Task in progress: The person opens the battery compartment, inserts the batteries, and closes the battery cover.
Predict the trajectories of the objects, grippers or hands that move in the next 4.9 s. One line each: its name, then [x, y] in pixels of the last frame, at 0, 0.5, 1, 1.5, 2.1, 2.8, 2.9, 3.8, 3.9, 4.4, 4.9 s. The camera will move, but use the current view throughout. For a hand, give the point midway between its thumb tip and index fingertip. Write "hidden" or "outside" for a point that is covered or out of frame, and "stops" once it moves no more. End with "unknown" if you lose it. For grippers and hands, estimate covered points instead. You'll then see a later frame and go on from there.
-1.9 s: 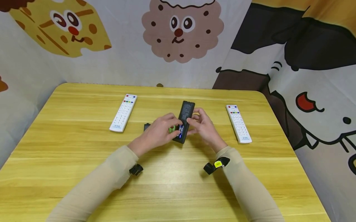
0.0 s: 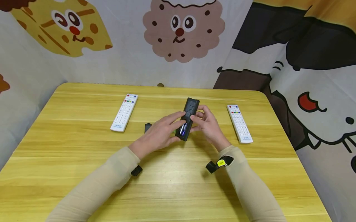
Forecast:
left hand: [184, 130] [184, 130] [184, 130] [180, 130] [173, 129] [162, 128] [161, 128] [153, 131] stops

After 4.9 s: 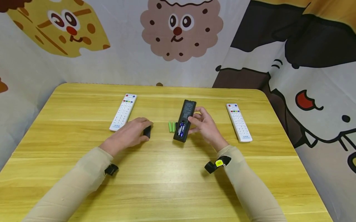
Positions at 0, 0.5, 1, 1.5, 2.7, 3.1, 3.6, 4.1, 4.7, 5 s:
black battery cover: [147, 131] [150, 131] [155, 130] [159, 130] [171, 130] [174, 130] [176, 129] stops
left hand: [152, 132] [154, 131] [159, 131] [162, 130] [174, 132] [176, 132] [179, 132] stops

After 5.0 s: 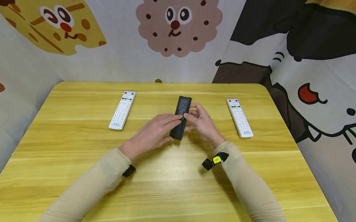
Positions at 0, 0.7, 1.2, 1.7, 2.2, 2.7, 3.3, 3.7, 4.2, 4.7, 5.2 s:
black remote control: [181, 118] [182, 117] [182, 117] [181, 116] [181, 112] [185, 111] [189, 110] [193, 109] [198, 110] [204, 112] [210, 113]
left hand: [178, 132] [179, 130] [180, 130] [180, 129] [181, 127] [180, 125] [175, 124] [172, 123] [168, 122] [163, 121] [158, 119]
right hand: [186, 111] [187, 109] [187, 109] [186, 109] [184, 109] [188, 107] [192, 107] [195, 107] [199, 108] [205, 109] [210, 111]

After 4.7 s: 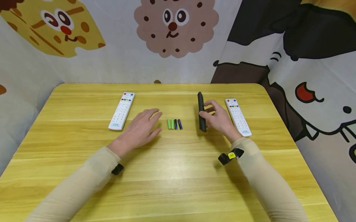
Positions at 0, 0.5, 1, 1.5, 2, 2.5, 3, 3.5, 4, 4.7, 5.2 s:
black remote control: [202, 112] [210, 113] [215, 115] [217, 118] [218, 121] [219, 123] [220, 124] [218, 124] [217, 116] stops
left hand: [162, 121] [156, 119] [149, 116] [141, 114] [133, 113] [128, 115] [128, 114] [127, 112] [121, 110] [116, 109] [121, 107]
right hand: [203, 109] [208, 110] [213, 112] [214, 115] [215, 116] [216, 116] [216, 117] [216, 114] [218, 110] [213, 109] [207, 109]

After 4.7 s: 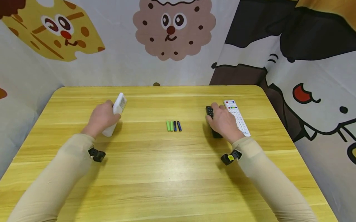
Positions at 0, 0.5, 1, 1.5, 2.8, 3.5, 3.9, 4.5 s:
white remote control: [116, 113] [121, 113] [131, 108] [139, 107] [153, 110] [156, 111] stops
white battery cover: hidden [119, 121] [132, 119] [138, 119] [153, 122] [156, 123] stops
left hand: [116, 112] [120, 109] [131, 107] [138, 105] [151, 107] [153, 108] [155, 108] [156, 106]
right hand: [211, 110] [205, 110] [202, 110] [199, 110] [177, 115] [166, 119] [161, 121] [158, 121]

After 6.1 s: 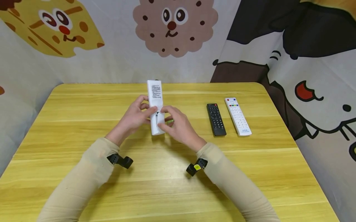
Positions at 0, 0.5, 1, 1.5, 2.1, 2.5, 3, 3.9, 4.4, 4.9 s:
white battery cover: [160, 119] [162, 121] [162, 121] [164, 120] [170, 120] [173, 120] [178, 120] [188, 120] [190, 122] [192, 125]
right hand: [160, 119] [163, 117] [165, 116] [167, 115] [172, 114] [175, 114] [181, 115] [190, 115] [192, 116] [193, 119]

